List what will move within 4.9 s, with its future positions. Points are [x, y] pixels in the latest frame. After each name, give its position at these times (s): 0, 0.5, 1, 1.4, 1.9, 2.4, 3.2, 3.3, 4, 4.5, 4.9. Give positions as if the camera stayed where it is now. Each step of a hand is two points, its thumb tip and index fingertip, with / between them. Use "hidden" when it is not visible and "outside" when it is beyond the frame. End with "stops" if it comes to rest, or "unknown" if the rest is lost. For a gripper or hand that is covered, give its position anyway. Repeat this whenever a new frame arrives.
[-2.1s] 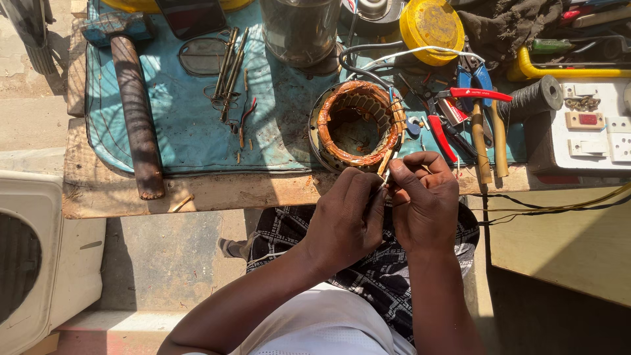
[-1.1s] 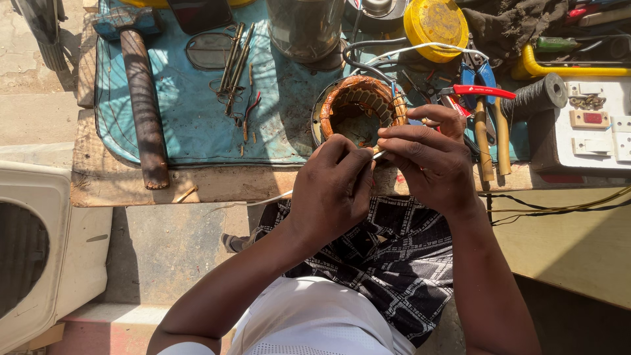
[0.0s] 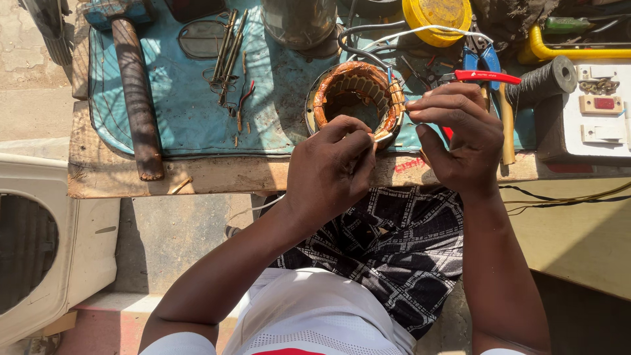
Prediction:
white lead wire: [280, 199] [346, 161] [371, 139] [380, 123] [350, 138] [333, 160] [341, 177] stops
left hand: [372, 153]/[369, 147] [372, 152]/[367, 145] [363, 152]/[365, 146] [370, 135]/[369, 132] [359, 142]/[355, 103] [320, 178]/[311, 146] [241, 218]/[212, 205] [261, 233]/[237, 220] [304, 258]/[269, 219] [316, 255]/[279, 247] [305, 271]/[274, 239]
right hand: [412, 121]/[410, 112] [377, 143]/[374, 133] [377, 143]/[375, 134] [384, 122]/[381, 114] [380, 122]/[373, 110] [388, 138]/[385, 111] [472, 237]/[482, 230] [470, 237]/[493, 236] [393, 279]/[454, 249] [374, 301]/[418, 253] [368, 288]/[429, 249]

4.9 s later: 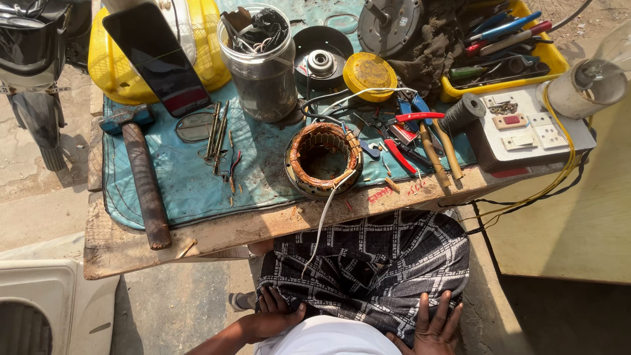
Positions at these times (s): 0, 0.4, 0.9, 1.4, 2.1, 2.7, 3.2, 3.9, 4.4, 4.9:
short tan insulating sleeve: [392, 184] [392, 184] [392, 184] [392, 184] [392, 184] [392, 184] [398, 182] [378, 286] [354, 293] [340, 311]
white lead wire: [323, 215] [323, 215] [323, 215] [323, 215] [323, 215] [323, 215] [323, 215] [323, 215] [320, 221] [303, 231]
left hand: [312, 321]/[276, 296] [311, 308]/[276, 290] [303, 310]/[288, 300] [307, 323]/[296, 303] [315, 331]/[309, 299] [314, 330]/[308, 300] [304, 330]/[299, 304] [301, 263]/[293, 244] [309, 268]/[306, 238] [323, 268]/[324, 273]
right hand: [376, 326]/[421, 272] [382, 327]/[419, 269] [402, 279]/[428, 251] [400, 281]/[429, 267] [399, 280]/[429, 266] [404, 257]/[422, 242] [401, 183]/[404, 177] [378, 275]/[380, 270] [357, 281]/[359, 272] [344, 303]/[339, 296]

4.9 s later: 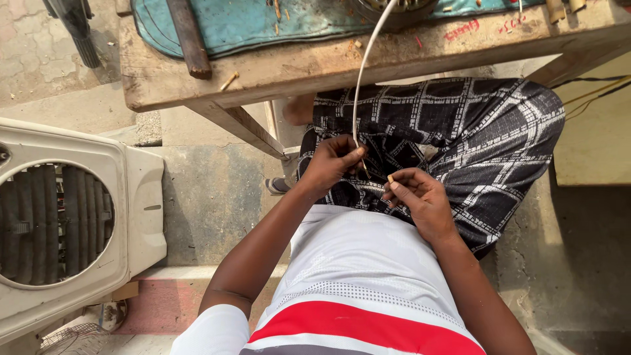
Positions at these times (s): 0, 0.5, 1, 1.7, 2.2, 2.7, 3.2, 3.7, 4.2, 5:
short tan insulating sleeve: [390, 179] [383, 188] [383, 188] [382, 183] [380, 178] [380, 171] [376, 163] [376, 162] [370, 153] [367, 138]
white lead wire: [361, 74] [355, 92] [357, 94] [360, 98] [364, 97] [363, 97] [365, 95] [368, 95] [372, 94] [369, 102]
left hand: [371, 142]/[371, 149] [373, 150]/[375, 153] [374, 153]/[375, 156] [377, 159]/[377, 162] [381, 164]/[378, 171] [371, 147]/[370, 151] [374, 149]/[372, 157] [373, 150]/[378, 153] [369, 141]/[373, 147] [369, 178]/[367, 178]
right hand: [390, 180]/[385, 174] [385, 193]/[386, 188] [385, 195]/[385, 189] [383, 191]/[384, 186] [380, 185]/[384, 180] [381, 178]/[384, 173] [377, 167]/[381, 162] [380, 166]/[383, 161] [374, 160]/[380, 150] [372, 144]/[382, 132]

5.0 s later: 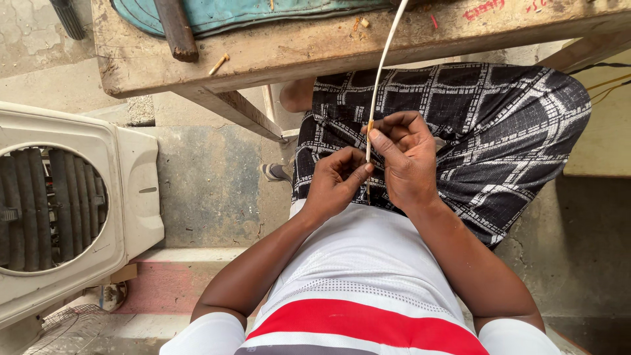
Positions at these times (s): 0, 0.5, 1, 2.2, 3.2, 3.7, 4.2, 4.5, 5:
short tan insulating sleeve: [371, 126] [388, 58] outside outside outside outside stops
white lead wire: [376, 89] [383, 72] [382, 49] [383, 23] [299, 78] [303, 74] [295, 62] [290, 54] [292, 59]
left hand: [371, 168]/[369, 168] [360, 167]/[354, 167] [345, 134]/[334, 114] [393, 25]/[392, 3] [381, 39]/outside [398, 19]/outside outside [388, 11]/outside [392, 9]/outside
right hand: [376, 133]/[387, 120] [394, 60]/[418, 47] outside outside outside outside stops

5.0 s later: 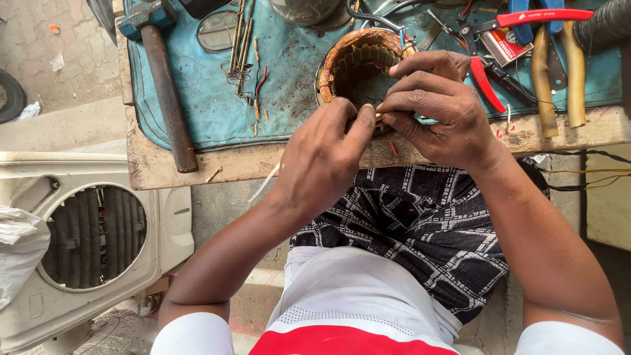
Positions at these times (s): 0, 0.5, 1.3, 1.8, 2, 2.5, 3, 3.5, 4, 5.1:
left hand: [357, 134]/[370, 105] [357, 130]/[366, 115] [364, 127]/[362, 118] [348, 127]/[362, 107] [349, 126]/[363, 107] [367, 119]/[365, 115] [360, 124]/[366, 116] [373, 121]/[369, 115] [373, 122]/[368, 117] [371, 113]/[362, 116]
right hand: [381, 121]/[384, 109] [380, 126]/[380, 106] [381, 115]/[381, 111] [378, 115]/[380, 109] [375, 115]/[379, 108] [375, 117]/[376, 106] [393, 127]/[378, 91] [388, 110]/[382, 98] [394, 106]/[390, 98] [387, 113]/[383, 100]

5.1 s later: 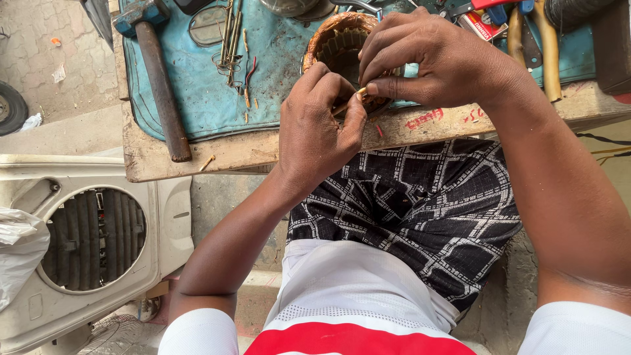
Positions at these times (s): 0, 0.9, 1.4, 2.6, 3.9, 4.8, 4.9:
left hand: [356, 97]/[347, 100] [356, 100]/[348, 98] [358, 99]/[353, 100] [340, 112]/[354, 86] [342, 117]/[351, 85] [336, 102]/[342, 91] [330, 109]/[342, 89]
right hand: [372, 98]/[368, 86] [386, 75]/[368, 70] [370, 109]/[366, 91] [363, 106]/[362, 97] [362, 98]/[362, 89] [357, 97]/[358, 89] [357, 97]/[358, 89]

